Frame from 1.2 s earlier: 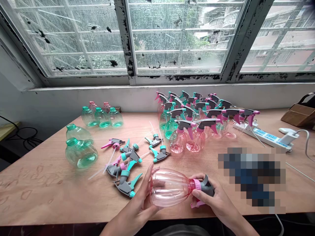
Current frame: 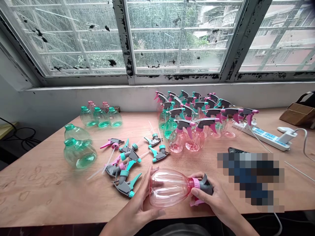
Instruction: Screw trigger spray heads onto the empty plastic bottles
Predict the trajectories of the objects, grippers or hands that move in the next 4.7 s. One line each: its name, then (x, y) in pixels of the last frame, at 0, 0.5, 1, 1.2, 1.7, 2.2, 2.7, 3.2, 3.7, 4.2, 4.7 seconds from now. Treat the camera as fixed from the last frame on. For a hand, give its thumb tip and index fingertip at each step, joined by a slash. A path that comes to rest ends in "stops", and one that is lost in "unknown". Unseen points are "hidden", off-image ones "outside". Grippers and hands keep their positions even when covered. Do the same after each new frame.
pink spray bottle with pink and grey trigger: (175, 187) (175, 186) (175, 187) (176, 187) (176, 183) (176, 183) (175, 184) (175, 184) (175, 185) (175, 186) (176, 195)
left hand: (161, 209)/(149, 167) (160, 208)/(150, 167) (160, 207)/(150, 167) (160, 207)/(151, 167) (160, 200)/(152, 165) (159, 201)/(152, 165) (161, 207)/(150, 166) (160, 207)/(150, 167) (160, 208)/(150, 167) (159, 206)/(149, 167) (160, 220)/(153, 172)
right hand: (191, 189)/(190, 182) (191, 188)/(190, 182) (191, 189)/(190, 182) (192, 189)/(190, 182) (191, 188)/(189, 178) (192, 189)/(190, 179) (191, 189)/(189, 179) (191, 190)/(190, 179) (191, 189)/(190, 180) (191, 190)/(190, 180) (193, 191)/(193, 193)

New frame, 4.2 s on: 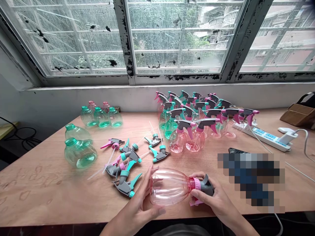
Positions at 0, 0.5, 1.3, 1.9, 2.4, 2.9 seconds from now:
pink spray bottle with pink and grey trigger: (176, 186) (177, 196) (179, 198) (175, 202) (194, 202) (242, 137)
left hand: (160, 207)/(150, 167) (161, 220)/(153, 172) (161, 229)/(151, 174) (154, 233)/(150, 173) outside/(160, 180) (168, 223)/(171, 183)
right hand: (192, 190)/(190, 181) (194, 192)/(193, 194) (200, 200)/(195, 207) (196, 223)/(190, 205) (214, 205)/(207, 195) (252, 125)/(252, 134)

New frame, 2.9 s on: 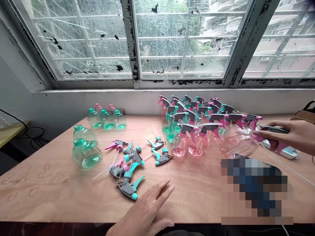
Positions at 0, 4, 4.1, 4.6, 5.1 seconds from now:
pink spray bottle with pink and grey trigger: (246, 142) (220, 143) stops
clear pink plastic bottle: (111, 113) (176, 192) (168, 188) (165, 167) (162, 164)
pink and grey trigger spray head: (118, 144) hidden (171, 143) (181, 151) (190, 154)
left hand: (171, 226)/(174, 185) (185, 182)/(175, 171) (176, 172)/(165, 164) (173, 163)/(174, 152) (179, 169)/(174, 143)

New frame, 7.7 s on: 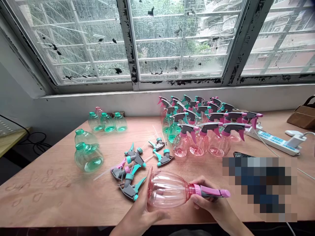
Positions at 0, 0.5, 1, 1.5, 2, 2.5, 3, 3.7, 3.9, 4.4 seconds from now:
pink and grey trigger spray head: (210, 192) (209, 190) (209, 189) (209, 189) (208, 189) (207, 189) (207, 188) (207, 194) (209, 199) (213, 188)
left hand: (167, 211)/(152, 168) (165, 211)/(152, 168) (166, 210)/(153, 168) (164, 208)/(151, 168) (164, 209)/(152, 169) (165, 207)/(152, 168) (164, 205)/(152, 167) (147, 186)/(154, 171) (159, 192)/(158, 176) (170, 219)/(157, 181)
right hand: (191, 195)/(191, 190) (191, 192)/(191, 191) (192, 192)/(192, 191) (192, 194)/(191, 191) (192, 193)/(192, 192) (191, 193)/(191, 191) (191, 193)/(191, 192) (189, 197)/(190, 192) (187, 200)/(190, 195) (197, 192)/(194, 190)

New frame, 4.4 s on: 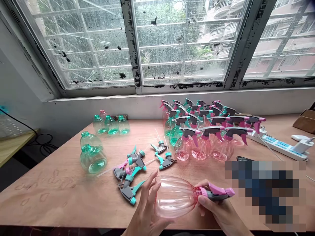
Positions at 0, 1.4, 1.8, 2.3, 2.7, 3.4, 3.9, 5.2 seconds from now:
clear pink plastic bottle: (175, 197) (182, 189) (182, 189) (180, 190) (180, 189) (180, 188) (180, 188) (179, 186)
pink and grey trigger spray head: (216, 193) (225, 192) (226, 192) (225, 195) (223, 190) (222, 190) (223, 190) (220, 192)
left hand: (173, 223)/(160, 184) (158, 193)/(152, 205) (161, 204)/(160, 210) (167, 189)/(164, 170) (179, 206)/(160, 169) stops
right hand: (199, 196)/(196, 194) (207, 192)/(205, 189) (207, 192)/(204, 187) (203, 194)/(203, 189) (203, 190)/(201, 189) (202, 193)/(201, 191) (203, 191)/(201, 190) (201, 194)/(200, 191)

